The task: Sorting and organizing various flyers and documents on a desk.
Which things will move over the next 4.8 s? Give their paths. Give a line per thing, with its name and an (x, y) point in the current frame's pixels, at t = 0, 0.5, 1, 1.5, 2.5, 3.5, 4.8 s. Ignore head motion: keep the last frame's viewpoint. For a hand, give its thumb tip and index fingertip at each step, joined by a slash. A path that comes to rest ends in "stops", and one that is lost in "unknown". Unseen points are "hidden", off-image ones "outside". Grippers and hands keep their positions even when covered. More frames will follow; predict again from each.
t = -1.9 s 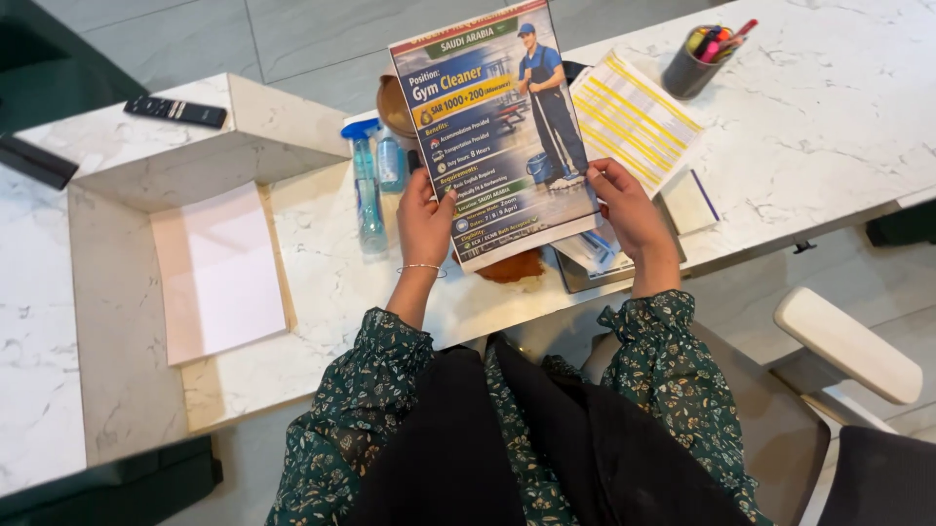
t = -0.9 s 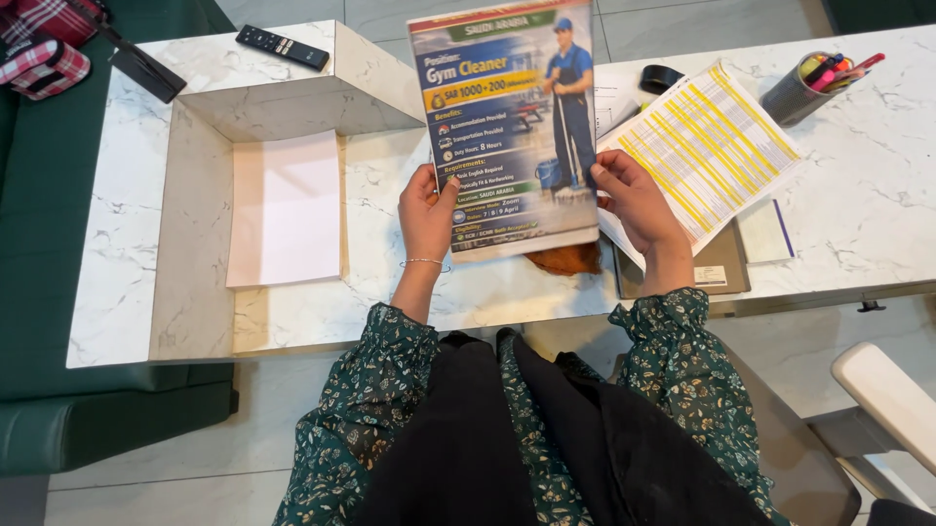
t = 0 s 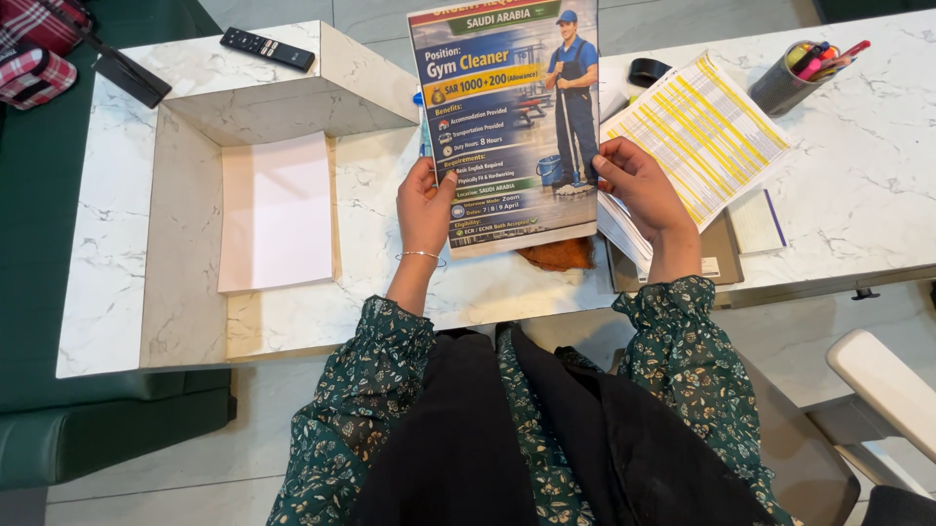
Gym Cleaner job flyer: (509, 126) (512, 155) (516, 179) (527, 209) (517, 222) (398, 231) (340, 221)
left hand: (455, 173)/(453, 168) (457, 176)/(458, 171) (457, 178)/(461, 176) (467, 187)/(474, 185) (460, 206)/(463, 202) (338, 222)/(342, 222) (349, 296)/(317, 251)
right hand: (597, 160)/(595, 158) (588, 169)/(587, 174) (590, 166)/(587, 170) (596, 159)/(587, 166) (586, 125)/(580, 140) (435, 124)/(430, 137) (399, 221)/(397, 195)

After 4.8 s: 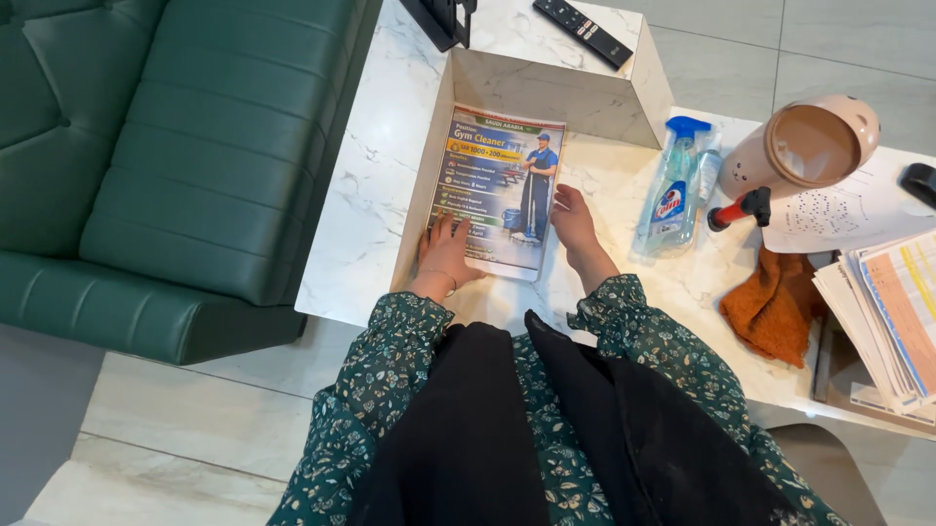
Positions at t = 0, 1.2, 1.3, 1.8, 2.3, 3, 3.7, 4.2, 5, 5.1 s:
Gym Cleaner job flyer: (496, 193) (488, 184) (487, 182) (488, 183) (488, 184) (488, 185) (488, 185) (486, 182) stops
left hand: (484, 276)/(466, 216) (475, 272)/(463, 205) (475, 271)/(463, 204) (476, 273)/(463, 205) (477, 274)/(461, 206) (476, 274)/(463, 206) (475, 275)/(464, 204) (462, 250)/(456, 201) (653, 230)/(649, 185) (672, 233)/(671, 189)
right hand: (553, 214)/(557, 185) (554, 232)/(548, 220) (545, 234)/(536, 223) (563, 230)/(552, 218) (544, 233)/(537, 226) (533, 235)/(537, 237) (536, 236)/(539, 235) (541, 245)/(540, 234) (746, 227)/(724, 238) (771, 234)/(762, 238)

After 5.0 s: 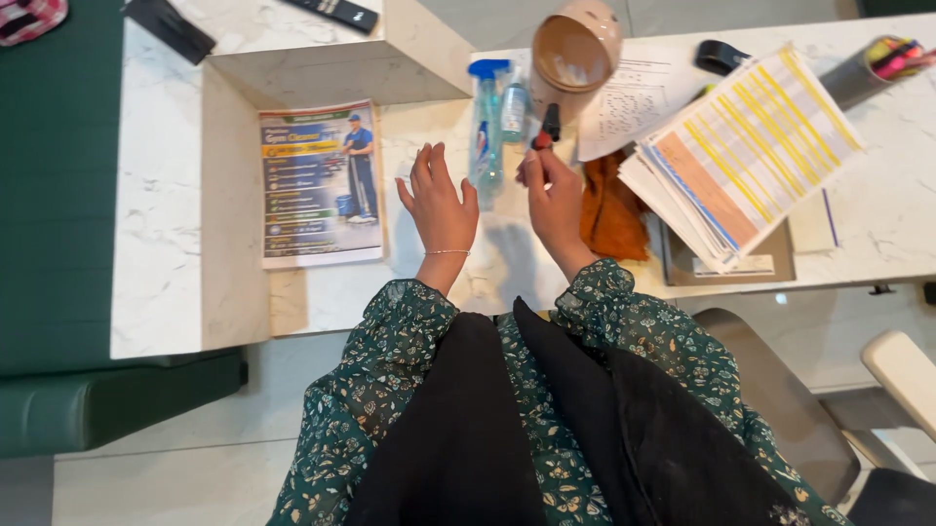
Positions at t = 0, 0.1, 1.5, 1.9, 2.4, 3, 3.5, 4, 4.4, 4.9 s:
yellow-striped table sheet with handwritten white back: (752, 150) (752, 150) (752, 150) (752, 149) (728, 160) (582, 243) (488, 227) (436, 231) (428, 236) (434, 224)
left hand: (466, 184)/(439, 146) (480, 181)/(455, 142) (599, 197)/(603, 173) (604, 203)/(610, 180) (601, 205)/(599, 151) (550, 243)/(547, 207) (438, 247)/(434, 250) (368, 233)/(369, 232) (370, 231)/(371, 230) (378, 221)/(375, 222)
right hand: (528, 155)/(522, 171) (553, 154)/(552, 160) (670, 180)/(684, 155) (685, 171)/(690, 150) (637, 182)/(654, 178) (547, 224)/(542, 217) (483, 191)/(491, 175) (466, 199)/(484, 170) (450, 233)/(468, 215) (453, 211)/(473, 207)

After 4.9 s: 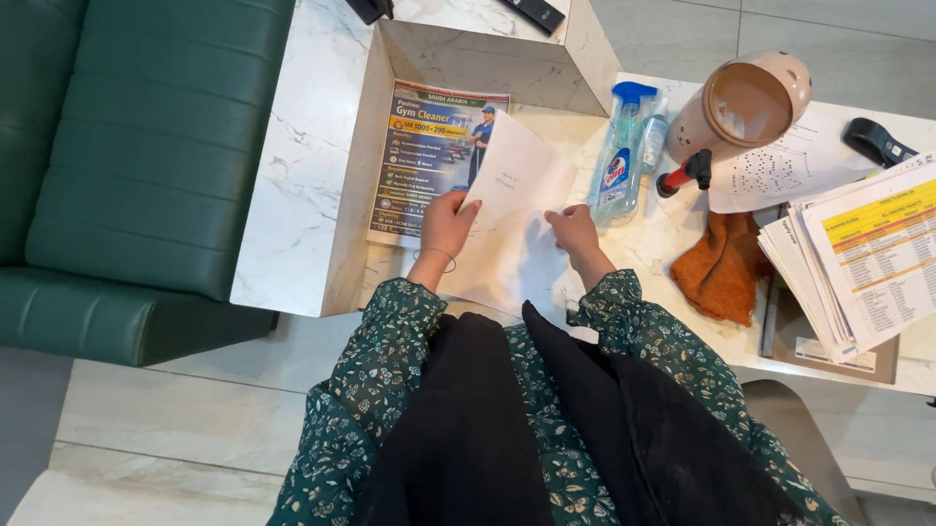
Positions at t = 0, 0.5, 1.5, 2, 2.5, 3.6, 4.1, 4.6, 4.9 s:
yellow-striped table sheet with handwritten white back: (512, 216) (518, 226) (501, 251) (496, 251) (487, 244) (485, 237) (481, 234) (490, 225) (503, 214)
left hand: (479, 203)/(473, 203) (492, 216)/(489, 197) (442, 222)/(452, 207) (439, 230)/(451, 223) (433, 233)/(436, 220) (433, 232)/(429, 212) (431, 231)/(427, 209) (435, 223)/(432, 219) (433, 219)/(432, 218)
right hand: (546, 212)/(564, 213) (535, 223)/(568, 209) (553, 226)/(561, 209) (533, 228)/(551, 219) (527, 227)/(543, 221) (527, 224)/(538, 217) (526, 223)/(528, 219) (537, 212)/(540, 213) (552, 211)/(558, 210)

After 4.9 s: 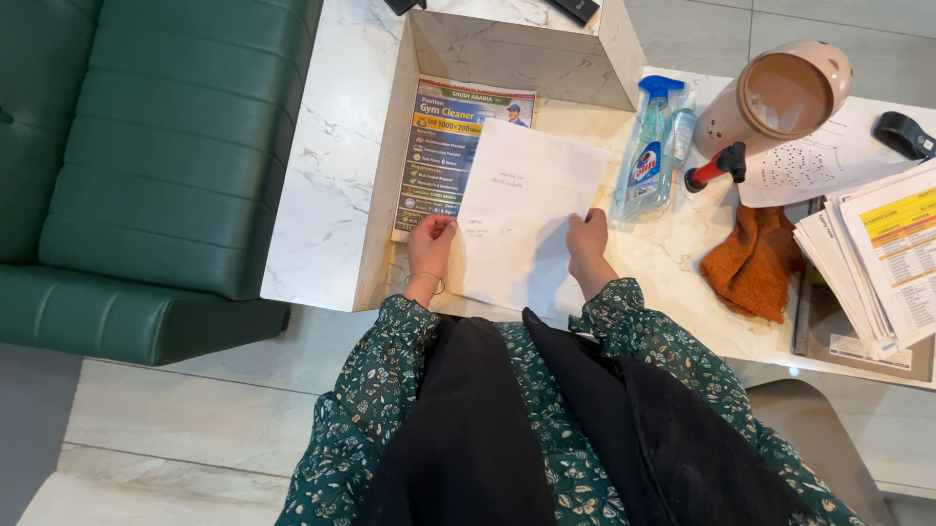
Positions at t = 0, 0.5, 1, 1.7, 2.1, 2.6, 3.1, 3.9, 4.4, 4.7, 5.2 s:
yellow-striped table sheet with handwritten white back: (525, 218) (524, 221) (506, 216) (496, 205) (525, 187) (529, 189) (519, 186) (482, 183) (474, 181) stops
left hand: (454, 223)/(454, 223) (461, 225)/(458, 222) (444, 221)/(440, 222) (427, 215)/(426, 214) (433, 222)/(433, 224) (446, 216)/(429, 215) (438, 204)/(434, 203) (433, 225)/(430, 229) (437, 230)/(436, 234) (438, 229)/(439, 232) (449, 224)/(448, 228)
right hand: (573, 214)/(579, 214) (578, 219)/(586, 212) (567, 225)/(570, 217) (541, 238)/(543, 237) (567, 226)/(571, 223) (582, 231)/(589, 220) (568, 229)/(578, 216) (524, 229)/(535, 198) (521, 221)/(536, 186) (532, 217)/(540, 179) (523, 208)/(539, 166)

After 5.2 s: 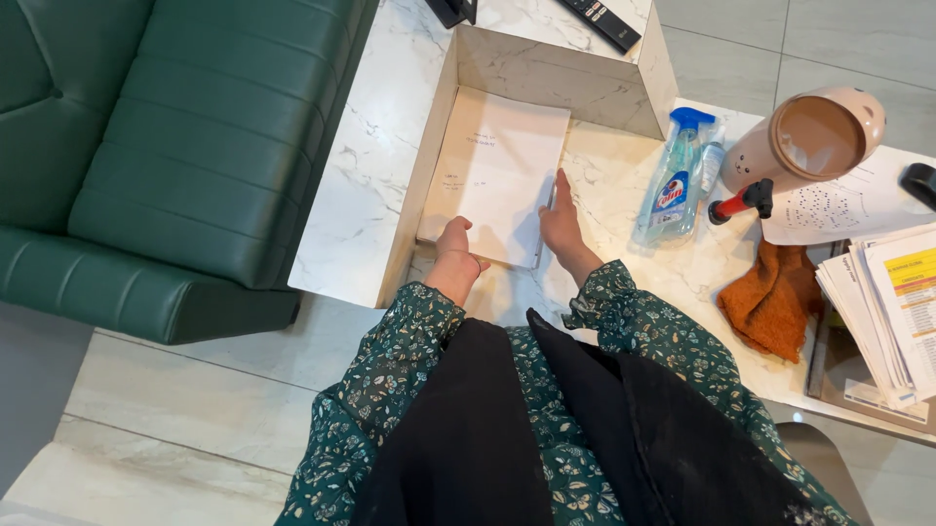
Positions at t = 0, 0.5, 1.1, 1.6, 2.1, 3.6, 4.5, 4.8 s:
yellow-striped table sheet with handwritten white back: (494, 177) (493, 179) (498, 172) (494, 170) (498, 169) (488, 149) stops
table sheet with wide yellow header: (905, 307) (905, 307) (905, 307) (905, 307) (905, 307) (905, 307) (934, 257) (917, 260)
left hand: (468, 221)/(466, 226) (476, 218)/(474, 226) (475, 222)/(437, 242) (468, 234)/(414, 231) (460, 258)/(421, 218) (647, 241)/(642, 186) (870, 333)/(871, 322) (863, 326)/(859, 314)
right hand: (543, 209)/(563, 170) (547, 208)/(566, 173) (523, 223)/(546, 178) (495, 246)/(487, 203) (496, 252)/(490, 214) (716, 213)/(720, 197) (888, 273)/(898, 260) (874, 274)/(883, 264)

